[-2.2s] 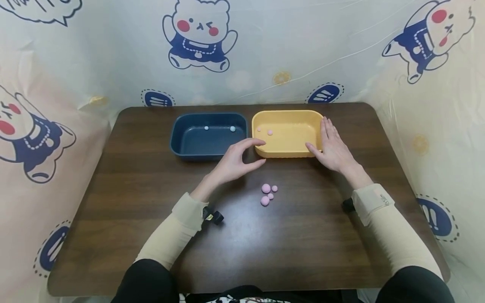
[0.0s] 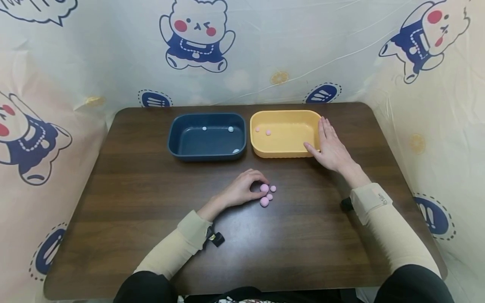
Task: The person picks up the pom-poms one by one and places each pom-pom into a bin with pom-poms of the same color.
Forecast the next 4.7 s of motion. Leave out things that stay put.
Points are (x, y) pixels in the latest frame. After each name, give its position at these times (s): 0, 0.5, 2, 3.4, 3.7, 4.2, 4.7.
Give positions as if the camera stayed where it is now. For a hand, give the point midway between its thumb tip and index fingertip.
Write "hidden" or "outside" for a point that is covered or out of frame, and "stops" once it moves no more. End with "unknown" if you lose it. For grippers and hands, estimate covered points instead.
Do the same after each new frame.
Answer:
large pink pom-pom: (264, 188) (260, 189) (251, 171) (252, 152) (255, 146) (263, 135) (268, 130)
left hand: (260, 189) (255, 189) (246, 172) (248, 151) (251, 146) (259, 136) (263, 129)

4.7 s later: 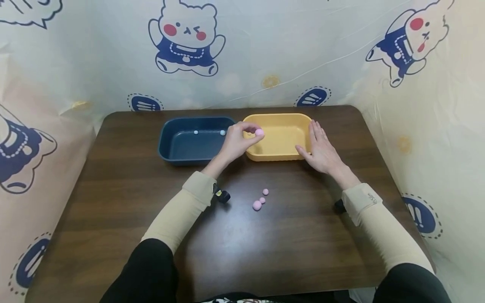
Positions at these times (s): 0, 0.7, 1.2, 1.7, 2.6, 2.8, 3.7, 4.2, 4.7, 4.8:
left hand: (255, 133) (254, 129) (254, 129) (252, 139) (244, 175) (244, 184) (253, 205) (256, 206) (252, 206) (250, 206)

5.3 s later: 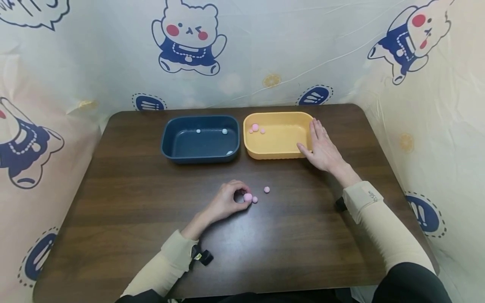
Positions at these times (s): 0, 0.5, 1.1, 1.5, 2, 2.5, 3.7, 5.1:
large pink pom-pom: (248, 197) (247, 181) (247, 161) (251, 153) (254, 145) (257, 137) (261, 127) hidden
left hand: (244, 198) (243, 182) (243, 162) (247, 153) (249, 146) (253, 137) (257, 127) (251, 158)

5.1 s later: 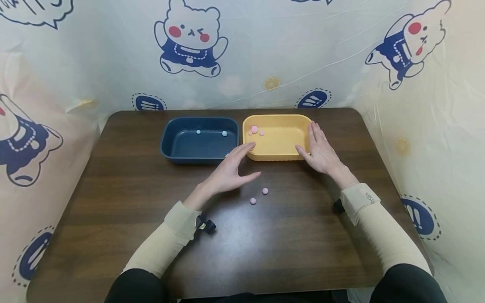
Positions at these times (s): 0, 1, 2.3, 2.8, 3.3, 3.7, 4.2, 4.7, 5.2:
small pink pom-pom: (252, 200) (252, 200) (252, 200) (253, 199) (253, 197) (250, 194) (250, 186) (250, 173) (255, 164)
left hand: (251, 159) (247, 185) (248, 194) (248, 197) (247, 198) (245, 195) (245, 188) (245, 174) (250, 165)

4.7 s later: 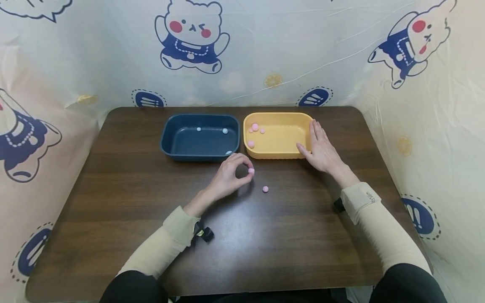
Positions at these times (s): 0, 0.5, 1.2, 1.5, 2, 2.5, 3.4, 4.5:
small pink pom-pom: (251, 171) (256, 162) (263, 145) (262, 139) (261, 135) (261, 130) hidden (250, 136)
left hand: (246, 172) (251, 163) (256, 146) (256, 139) (255, 135) (255, 130) (260, 147) (254, 183)

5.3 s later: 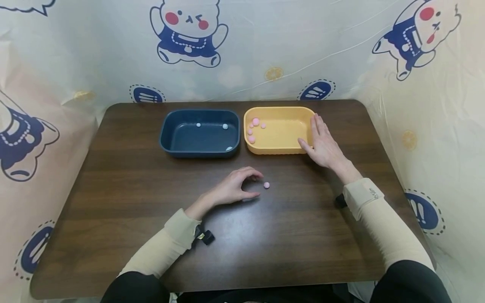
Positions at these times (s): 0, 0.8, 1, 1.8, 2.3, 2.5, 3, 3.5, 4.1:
small pink pom-pom: (267, 185) (267, 185) (267, 185) (266, 186) (263, 181) (260, 178) (254, 167) (255, 158) (257, 148)
left hand: (254, 186) (259, 187) (260, 187) (260, 187) (257, 182) (255, 179) (249, 168) (249, 160) (250, 150)

